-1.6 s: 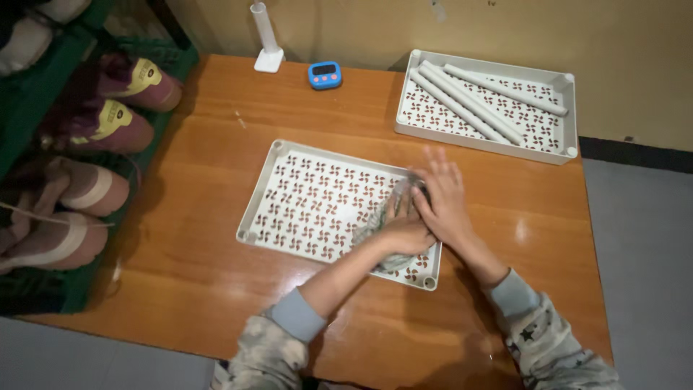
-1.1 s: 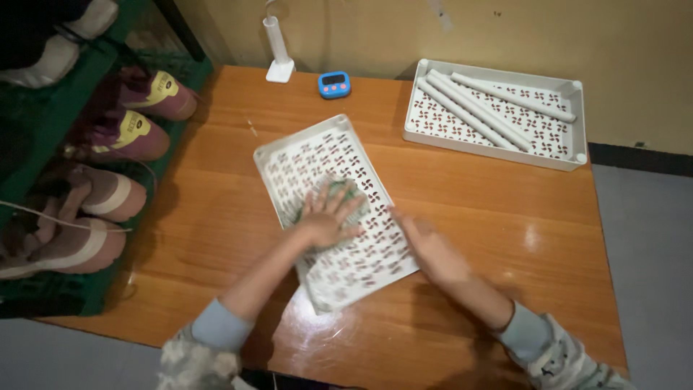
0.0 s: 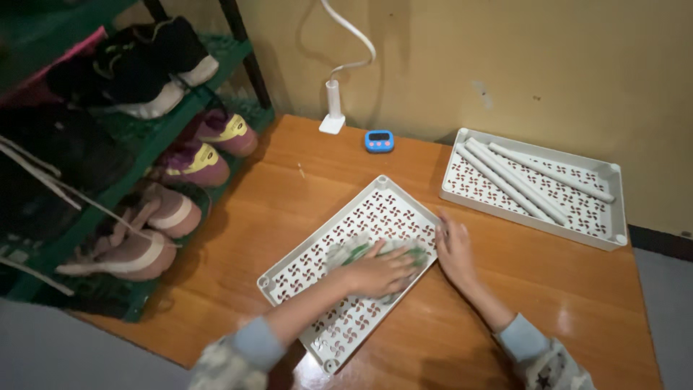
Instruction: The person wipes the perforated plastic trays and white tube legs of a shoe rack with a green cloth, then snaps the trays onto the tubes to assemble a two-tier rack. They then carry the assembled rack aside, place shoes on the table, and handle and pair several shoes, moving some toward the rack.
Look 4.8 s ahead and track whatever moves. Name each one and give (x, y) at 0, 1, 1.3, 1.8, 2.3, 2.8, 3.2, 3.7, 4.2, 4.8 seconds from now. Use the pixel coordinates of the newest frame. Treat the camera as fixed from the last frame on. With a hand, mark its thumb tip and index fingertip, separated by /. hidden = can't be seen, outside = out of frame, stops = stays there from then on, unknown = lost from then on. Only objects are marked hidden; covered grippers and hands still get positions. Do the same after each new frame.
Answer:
white perforated plastic tray: (352, 271) (354, 276) (355, 275) (352, 268) (354, 264) (350, 248) (355, 234) (348, 245) (348, 246) (358, 240)
green checked cloth: (374, 263) (370, 223) (372, 232) (355, 278) (373, 247) (381, 245) (383, 224) (379, 254) (305, 213) (372, 281)
left hand: (406, 285)/(419, 266) (404, 223)/(408, 222) (414, 238)/(420, 227) (389, 304)/(410, 280) (403, 269)/(421, 256) (419, 270)/(430, 252) (422, 237)/(427, 226) (425, 267)/(430, 250) (349, 199)/(337, 183) (404, 310)/(422, 288)
right hand: (437, 227)/(442, 208) (442, 235)/(439, 213) (438, 238)/(437, 214) (431, 240)/(429, 220) (427, 248)/(430, 218) (419, 256)/(427, 217) (420, 253)/(427, 222) (428, 245)/(420, 222) (425, 246)/(416, 227) (411, 253)/(429, 224)

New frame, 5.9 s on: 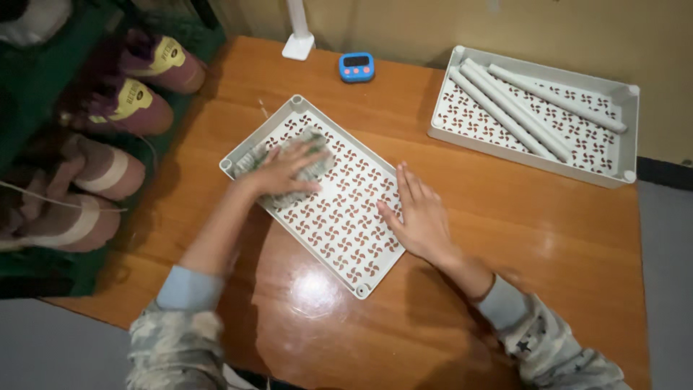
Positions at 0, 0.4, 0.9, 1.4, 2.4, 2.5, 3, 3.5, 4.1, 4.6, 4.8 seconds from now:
green checked cloth: (286, 168) (277, 140) (350, 208) (317, 183) (291, 153) (277, 140) (299, 139) (360, 208) (350, 237) (361, 240) (366, 204)
left hand: (319, 187)/(326, 151) (326, 131)/(326, 112) (393, 231)/(410, 194) (323, 233)/(360, 200) (328, 166)/(331, 131) (323, 151)/(314, 116) (337, 140)/(325, 117) (408, 224)/(396, 184) (358, 273)/(373, 256) (391, 267)/(396, 250) (410, 214)/(412, 187)
right hand: (379, 203)/(402, 164) (376, 211)/(402, 163) (379, 209)/(400, 164) (375, 224)/(396, 173) (388, 216)/(394, 170) (394, 217)/(392, 171) (400, 220)/(386, 178) (398, 191)/(394, 166) (391, 195)/(395, 163) (389, 199)/(383, 166) (409, 185)/(401, 154)

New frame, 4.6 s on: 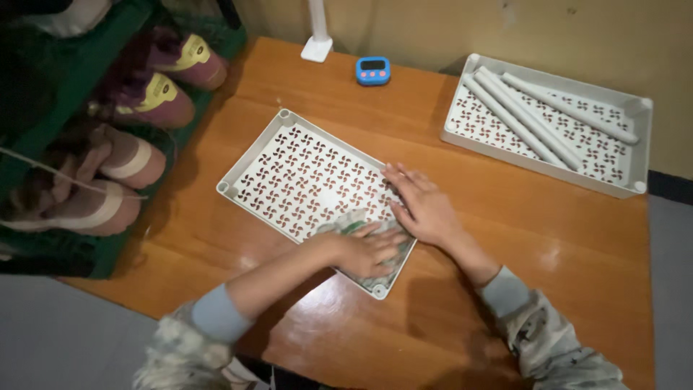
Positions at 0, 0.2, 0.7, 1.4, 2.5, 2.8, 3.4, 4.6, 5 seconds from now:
white perforated plastic tray: (323, 203) (325, 196) (320, 200) (317, 204) (351, 192) (360, 190) (361, 192) (348, 184) (347, 170)
green checked cloth: (363, 244) (369, 209) (334, 228) (361, 230) (432, 163) (357, 151) (246, 163) (384, 281) (394, 268)
left hand: (392, 271)/(396, 255) (412, 220)/(414, 195) (345, 270)/(362, 265) (403, 273)/(414, 223) (468, 158)/(476, 135) (389, 159)/(386, 136) (240, 158)/(222, 145) (387, 268)/(385, 261) (397, 252)/(394, 248)
right hand: (392, 204)/(387, 172) (411, 191)/(405, 161) (421, 196)/(413, 161) (416, 189)/(415, 159) (464, 167)/(543, 156) (484, 179)/(528, 151) (489, 181)/(518, 156) (441, 191)/(457, 157) (428, 180)/(442, 157)

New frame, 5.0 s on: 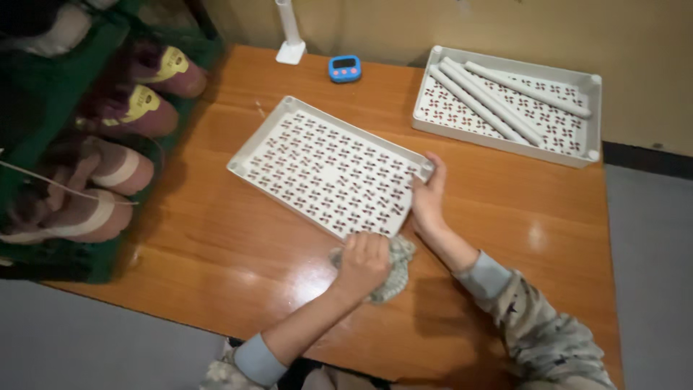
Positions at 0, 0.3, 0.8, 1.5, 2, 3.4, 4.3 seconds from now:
white perforated plastic tray: (330, 171) (319, 159) (327, 155) (301, 175) stops
green checked cloth: (381, 266) (355, 252) (370, 266) (412, 314) (410, 281) (303, 169) (373, 232)
white plastic tube: (479, 107) (479, 107) (464, 100) (494, 77) (366, 170) (341, 195) (391, 162)
left hand: (383, 250)/(381, 246) (349, 234)/(352, 218) (366, 252)/(376, 234) (426, 303)/(438, 289) (419, 266)/(433, 253) (293, 139)/(288, 134) (404, 191)/(392, 192)
right hand: (412, 177)/(424, 153) (432, 138)/(424, 132) (488, 128)/(499, 125) (522, 123)/(525, 111) (406, 202)/(407, 187) (406, 222)/(391, 200) (412, 226)/(409, 219)

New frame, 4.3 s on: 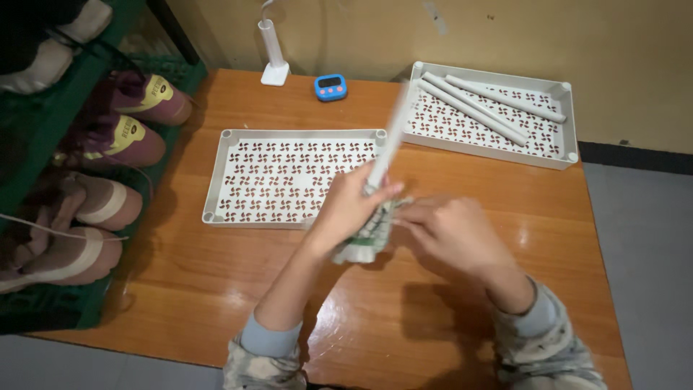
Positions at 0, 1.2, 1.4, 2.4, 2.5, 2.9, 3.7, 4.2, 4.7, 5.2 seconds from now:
white perforated plastic tray: (299, 179) (299, 179) (299, 179) (299, 179) (299, 179) (299, 179) (286, 148) (283, 147) (296, 155) (292, 151)
green checked cloth: (368, 230) (237, 191) (346, 189) (410, 265) (403, 252) (396, 209) stops
white plastic tube: (388, 152) (304, 208) (313, 156) (557, 136) (553, 126) (323, 98) (155, 65) (172, 38) (195, 58) (202, 53)
left hand: (395, 187)/(383, 190) (216, 176)/(224, 163) (340, 158)/(336, 151) (460, 268)/(444, 231) (443, 259)/(434, 231) (318, 138)/(322, 119) (189, 67)/(206, 87) (214, 51)/(218, 72) (230, 66)/(228, 82) (242, 87)/(245, 97)
right hand: (406, 220)/(401, 214) (376, 225)/(375, 238) (366, 230)/(350, 218) (624, 114)/(563, 133) (599, 109)/(553, 111) (346, 114)/(341, 85) (277, 137)/(281, 110) (279, 138)/(281, 107) (283, 150)/(287, 112) (284, 147)/(288, 108)

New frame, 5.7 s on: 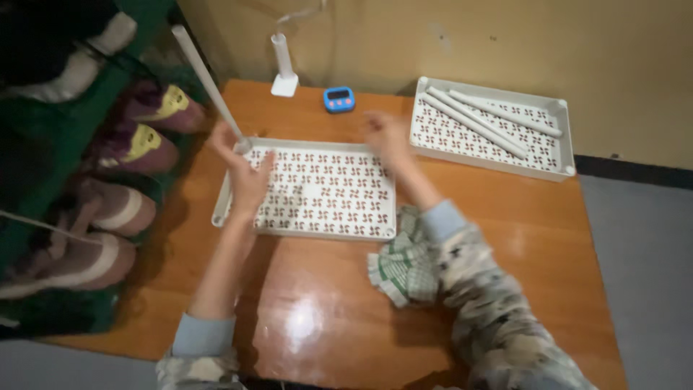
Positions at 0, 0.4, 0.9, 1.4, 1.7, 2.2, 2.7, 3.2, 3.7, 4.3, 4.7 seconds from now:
green checked cloth: (403, 263) (403, 251) (460, 240) (421, 212) (321, 194) (422, 253) (250, 158) (370, 170) (439, 214) (428, 224) (423, 230)
white plastic tube: (474, 127) (454, 124) (453, 95) (391, 210) (426, 203) (401, 236) (505, 97) (366, 186) (451, 180) (440, 205) (439, 208)
left hand: (272, 154)/(229, 127) (442, 249)/(416, 227) (433, 211)/(427, 196) (390, 199)/(392, 200) (309, 191)/(305, 176) (436, 229)/(437, 229) (229, 156)/(225, 146) (375, 181)/(372, 170) (442, 270)/(419, 160) (436, 227)/(417, 205) (437, 231)/(416, 206)
right hand: (368, 130)/(367, 112) (475, 149)/(486, 134) (472, 133)/(477, 128) (459, 218)/(460, 197) (491, 190)/(483, 170) (461, 235)/(460, 236) (543, 156)/(528, 154) (409, 236)/(398, 217) (431, 219)/(455, 166) (429, 217)/(420, 196) (419, 218)/(426, 206)

